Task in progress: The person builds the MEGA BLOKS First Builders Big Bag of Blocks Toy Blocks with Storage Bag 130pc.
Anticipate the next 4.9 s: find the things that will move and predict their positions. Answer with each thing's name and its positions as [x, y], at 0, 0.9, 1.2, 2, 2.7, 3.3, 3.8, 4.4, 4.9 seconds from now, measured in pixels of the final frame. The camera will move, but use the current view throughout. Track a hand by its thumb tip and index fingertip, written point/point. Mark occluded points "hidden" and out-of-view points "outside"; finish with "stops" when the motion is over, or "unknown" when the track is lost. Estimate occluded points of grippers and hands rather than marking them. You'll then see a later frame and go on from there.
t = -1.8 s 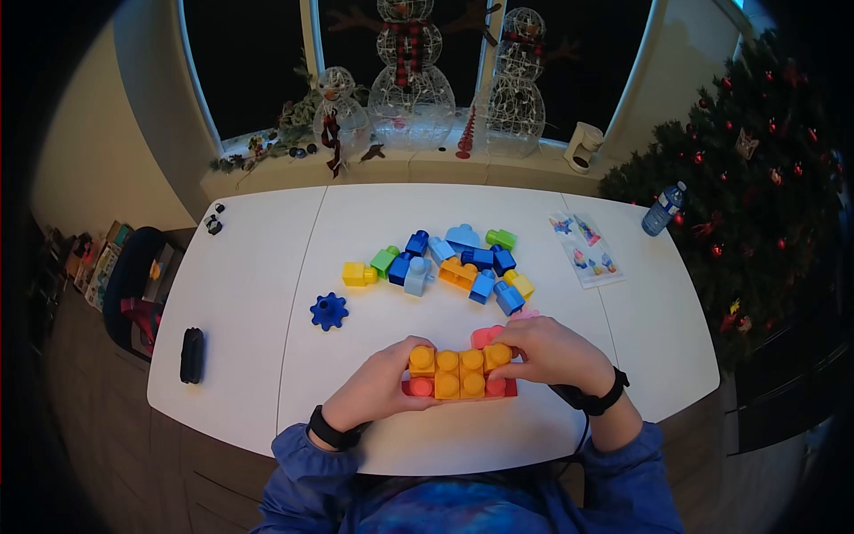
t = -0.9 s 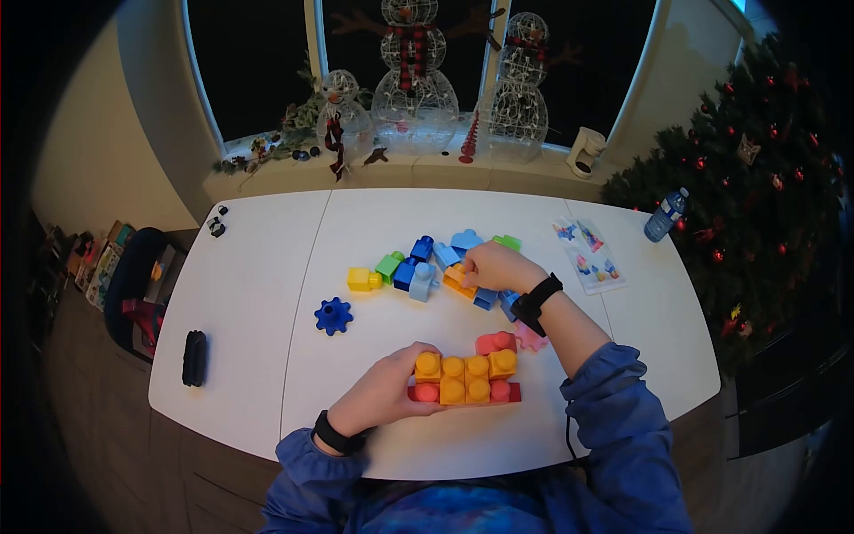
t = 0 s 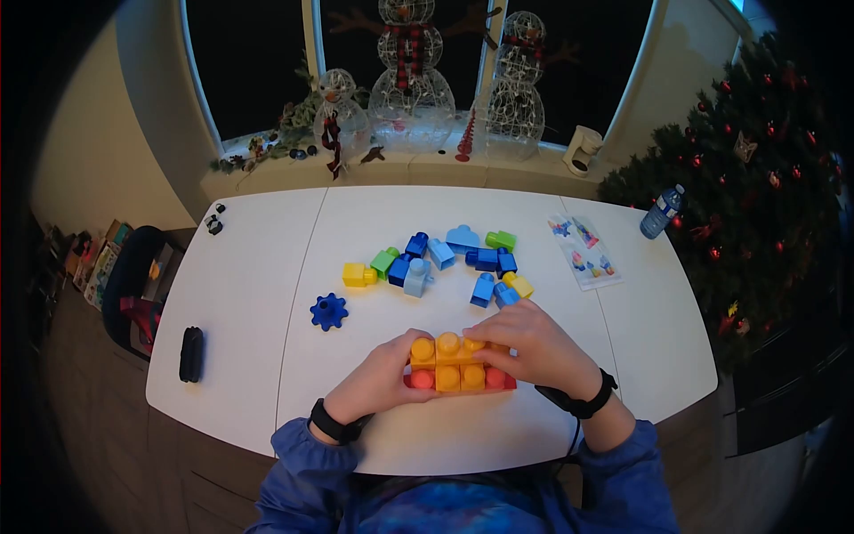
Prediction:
light blue block with axle peg: [416, 276] [416, 276] [416, 276] [409, 301] [439, 372] stops
coral pink block with axle peg: [490, 330] [490, 330] [490, 330] [490, 330] [490, 330] [490, 330] [490, 323] [488, 367] [487, 369]
left hand: [439, 393]/[432, 344] [439, 387]/[434, 339] [416, 307]/[404, 274] [390, 318]/[385, 275] [414, 387]/[434, 366] [426, 389]/[439, 362] stops
right hand: [480, 358]/[468, 336] [500, 355]/[490, 329] [499, 355]/[490, 329] [498, 355]/[490, 330] [498, 356]/[490, 330] [514, 296]/[509, 279] [497, 332]/[490, 313] [501, 376]/[490, 349] [491, 382]/[493, 355]

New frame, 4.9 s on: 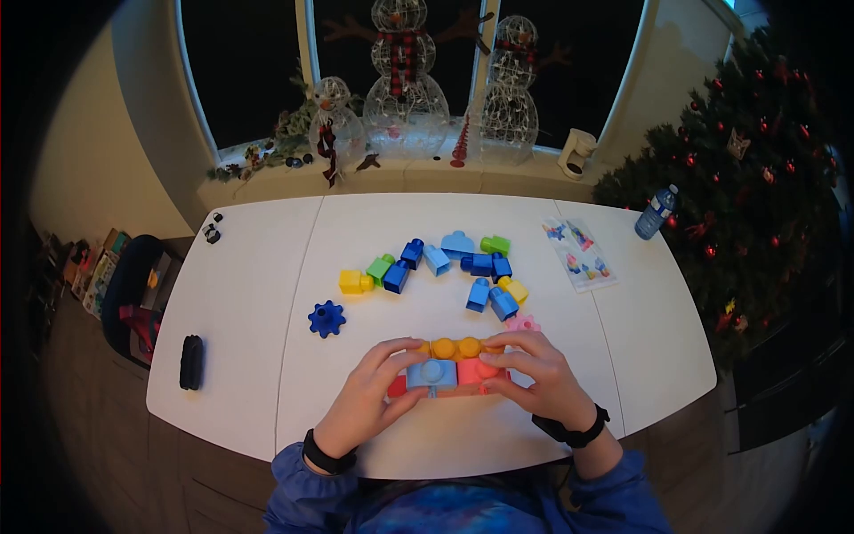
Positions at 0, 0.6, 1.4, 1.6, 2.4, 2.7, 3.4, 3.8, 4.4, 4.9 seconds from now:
yellow single block: [355, 282] [359, 284] [415, 340] stops
dark blue single block: [500, 267] [500, 267] [500, 267] [500, 267] [499, 264] [503, 257] [446, 343] stops
dark blue single block: [476, 264] [476, 264] [476, 264] [476, 264] [476, 264] [476, 264] [476, 264] [473, 264] [472, 276] [472, 342]
left hand: [425, 392]/[428, 363] [369, 302]/[370, 279] [408, 359]/[414, 317] [409, 365]/[420, 326] [428, 394]/[416, 326] stops

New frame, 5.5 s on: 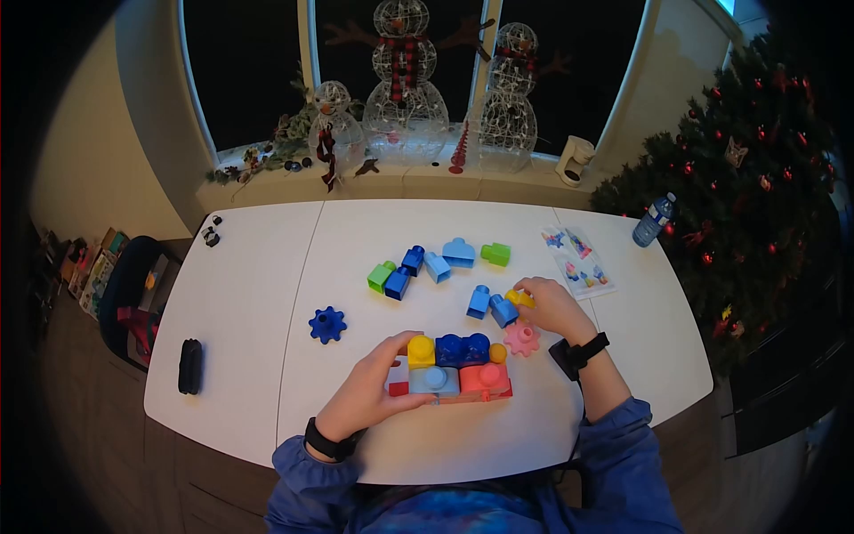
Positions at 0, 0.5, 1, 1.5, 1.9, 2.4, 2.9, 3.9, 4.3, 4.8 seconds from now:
yellow single block: [519, 299] [506, 345] stops
dark blue single block: [396, 283] [396, 283] [396, 283] [396, 283] [396, 283] [396, 283] [396, 283] [412, 274] [458, 345] [452, 340]
green single block: [380, 275] [380, 275] [380, 275] [386, 271] [372, 276] [422, 343] stops
right hand: [520, 309]/[516, 288] [512, 359]/[508, 327] [509, 365]/[505, 336] stops

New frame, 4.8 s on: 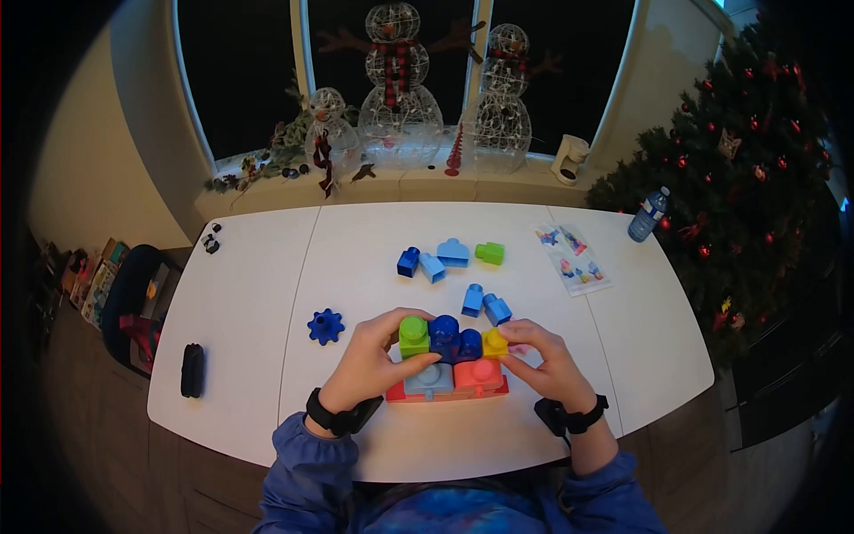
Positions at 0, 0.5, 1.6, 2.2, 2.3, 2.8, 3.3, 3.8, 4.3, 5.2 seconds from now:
dark blue single block: [408, 262] [408, 262] [481, 321] [471, 338] stops
green single block: [490, 252] [490, 252] [490, 252] [490, 252] [488, 252] [492, 250] [502, 329] stops
left hand: [435, 363]/[429, 322] [435, 363]/[427, 328] [436, 360]/[430, 327] [435, 372]/[422, 315] [439, 382]/[421, 314] stops
right hand: [501, 360]/[497, 330] [442, 278]/[426, 261] [490, 343]/[482, 311] [477, 347]/[467, 315] [488, 278]/[486, 252] [499, 261]/[494, 232] [500, 351]/[502, 312] [493, 352]/[498, 314] [492, 353]/[499, 311] [493, 320]/[493, 297]

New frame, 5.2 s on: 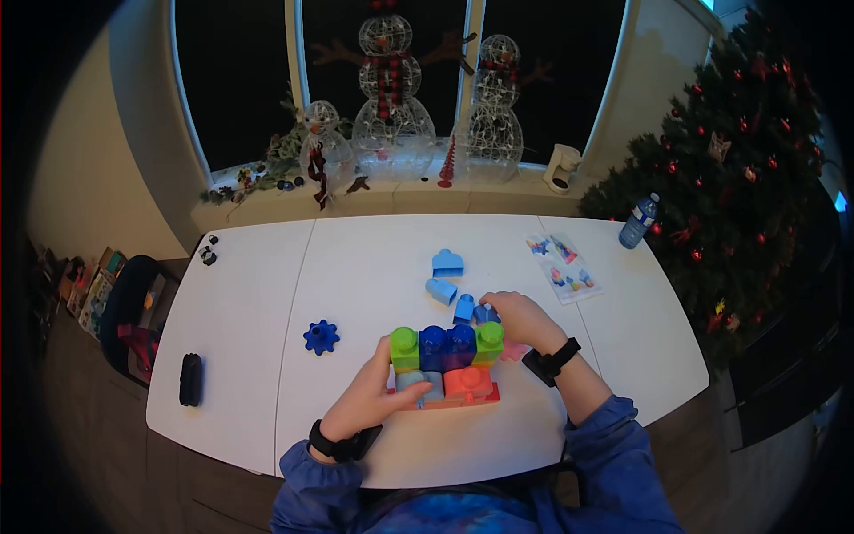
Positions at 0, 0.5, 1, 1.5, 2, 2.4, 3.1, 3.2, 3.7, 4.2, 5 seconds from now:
medium blue single block: [486, 315] [450, 307] [437, 330] [437, 330] [437, 330] [437, 330] [437, 330] [437, 330] [437, 330] [435, 323] [433, 333]
medium blue single block: [463, 308] [463, 308] [463, 308] [462, 307] [461, 317] [482, 275] [467, 327] [467, 329] [467, 329] [466, 322] [460, 333]
light blue rounded wide block: [447, 263] [447, 263] [447, 263] [447, 263] [447, 263] [447, 263] [447, 263] [447, 263] [443, 262] [447, 267] [448, 302]
right hand: [484, 329]/[484, 307] [458, 326]/[451, 276] [464, 301]/[452, 261] [465, 321]/[458, 294] [461, 326]/[451, 312] [478, 295]/[484, 252] [466, 346]/[465, 305] [483, 325]/[471, 293] [436, 269]/[441, 249] [444, 280]/[441, 252] [454, 313]/[442, 269]

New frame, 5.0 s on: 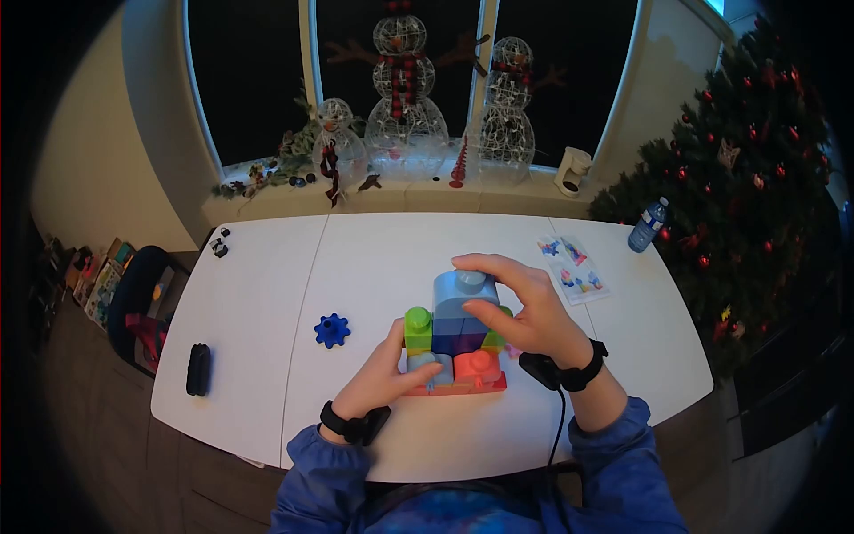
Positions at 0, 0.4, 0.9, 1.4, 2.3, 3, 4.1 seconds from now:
green single block: [496, 334] [498, 320] stops
light blue single block: hidden hidden hidden [484, 220] [473, 248] stops
dark blue gear wheel: [331, 330] [331, 330] [331, 330] [331, 330] [331, 330] [346, 315] [431, 382]
left hand: [439, 370]/[423, 315] [438, 367]/[425, 318] [438, 368]/[425, 314] [439, 363]/[426, 316] [405, 342]/[387, 293] [351, 330]/[335, 313] [428, 399]/[397, 314]
right hand: [468, 306]/[459, 262] [484, 251]/[460, 228] [451, 302]/[442, 289] [479, 239]/[483, 197] [491, 308]/[495, 260] [493, 319]/[493, 291] [494, 320]/[491, 295]

